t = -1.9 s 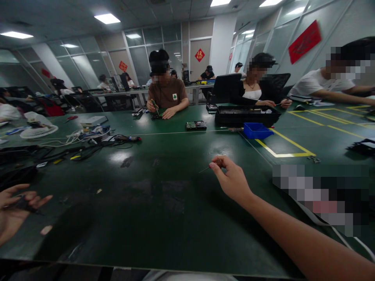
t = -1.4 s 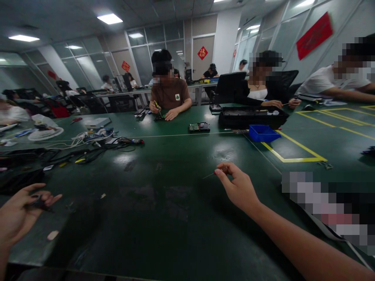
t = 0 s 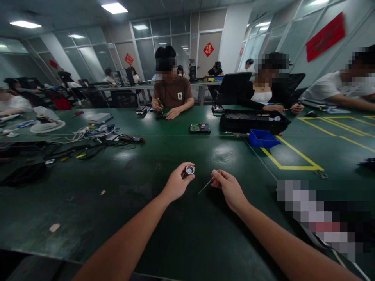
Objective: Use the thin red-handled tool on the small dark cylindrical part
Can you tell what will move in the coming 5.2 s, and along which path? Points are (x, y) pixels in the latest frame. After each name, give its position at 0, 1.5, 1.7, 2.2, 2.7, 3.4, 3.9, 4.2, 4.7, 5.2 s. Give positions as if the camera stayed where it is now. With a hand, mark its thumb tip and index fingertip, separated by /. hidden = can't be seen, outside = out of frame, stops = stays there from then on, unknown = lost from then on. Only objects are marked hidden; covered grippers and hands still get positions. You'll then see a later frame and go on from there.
thin red-handled screwdriver: (212, 180) (214, 173) stops
right hand: (213, 170)/(212, 177) (219, 171)/(217, 171) (219, 170)/(216, 172) (215, 175)/(214, 173) (216, 176)/(213, 174) (220, 173)/(216, 169) (220, 170)/(216, 170) (224, 166)/(220, 170) (220, 172)/(217, 171) (217, 174)/(215, 174)

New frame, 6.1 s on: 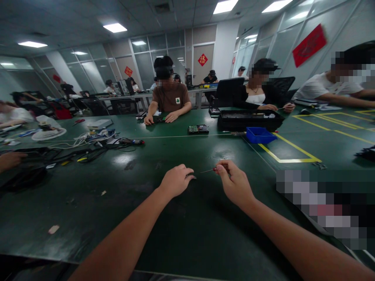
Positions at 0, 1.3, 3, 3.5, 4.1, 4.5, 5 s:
small dark cylindrical part: hidden hidden (36, 204) (41, 201) (47, 197) (140, 167) (181, 163)

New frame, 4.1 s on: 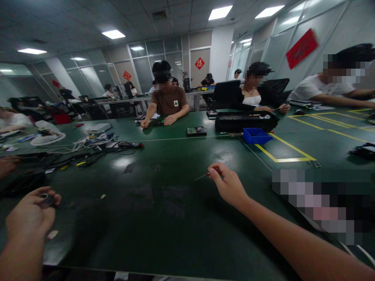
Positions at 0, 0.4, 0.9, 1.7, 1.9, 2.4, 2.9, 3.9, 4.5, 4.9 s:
small dark cylindrical part: (47, 201) (139, 170) (179, 165) (189, 175) stops
left hand: (50, 198)/(47, 191) (138, 166)/(140, 159) (182, 163)/(185, 160) (194, 181)/(196, 170) stops
right hand: (210, 170)/(208, 172) (211, 169)/(208, 171) (210, 169)/(208, 170) (216, 167)/(212, 167) (214, 167)/(212, 167) (216, 163)/(213, 167) (213, 169)/(210, 169) (216, 162)/(213, 166) (215, 165)/(212, 166) (212, 170)/(209, 168)

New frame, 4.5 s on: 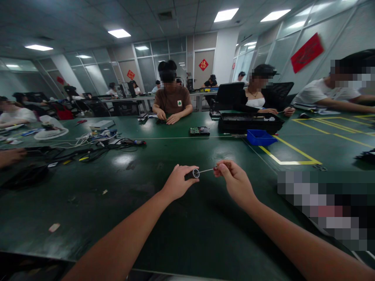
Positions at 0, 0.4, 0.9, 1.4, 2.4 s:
small dark cylindrical part: (193, 174) (192, 174) (192, 175) (192, 173) (229, 192)
thin red-handled screwdriver: (214, 169) (213, 171) (214, 174) (218, 167) (225, 158)
left hand: (198, 180)/(199, 169) (197, 179)/(199, 169) (198, 180)/(199, 170) (197, 178)/(199, 168) (234, 198)/(231, 191)
right hand: (219, 164)/(216, 165) (216, 169)/(213, 167) (219, 167)/(213, 166) (223, 159)/(221, 165) (235, 155)/(231, 155)

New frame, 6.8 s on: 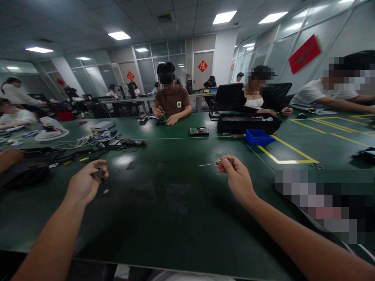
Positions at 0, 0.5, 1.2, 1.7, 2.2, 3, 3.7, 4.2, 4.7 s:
small dark cylindrical part: (100, 174) (177, 162) (190, 173) stops
thin red-handled screwdriver: (216, 163) (217, 163) (213, 167) (212, 169) (211, 172) (211, 169) (213, 168) (211, 172) (212, 173)
left hand: (102, 171)/(104, 163) (181, 161)/(184, 154) (194, 178)/(196, 167) (195, 178)/(197, 167) (194, 178)/(197, 168) (195, 180)/(198, 169) stops
right hand: (223, 159)/(220, 160) (225, 159)/(221, 159) (218, 163)/(215, 163) (215, 164)/(215, 170) (215, 165)/(210, 171) (215, 165)/(213, 166) (217, 164)/(215, 166) (215, 169)/(210, 171) (216, 167)/(210, 168)

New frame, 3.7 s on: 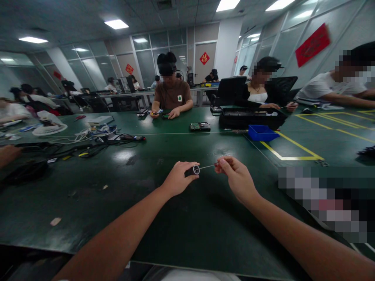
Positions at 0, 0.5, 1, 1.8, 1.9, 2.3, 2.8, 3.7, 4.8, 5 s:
right hand: (220, 160)/(217, 162) (217, 165)/(212, 167) (219, 163)/(212, 165) (221, 157)/(218, 163) (222, 156)/(221, 162) (222, 158)/(218, 161) (217, 160)/(216, 167) (216, 164)/(212, 162) (216, 161)/(215, 168) (214, 166)/(212, 164)

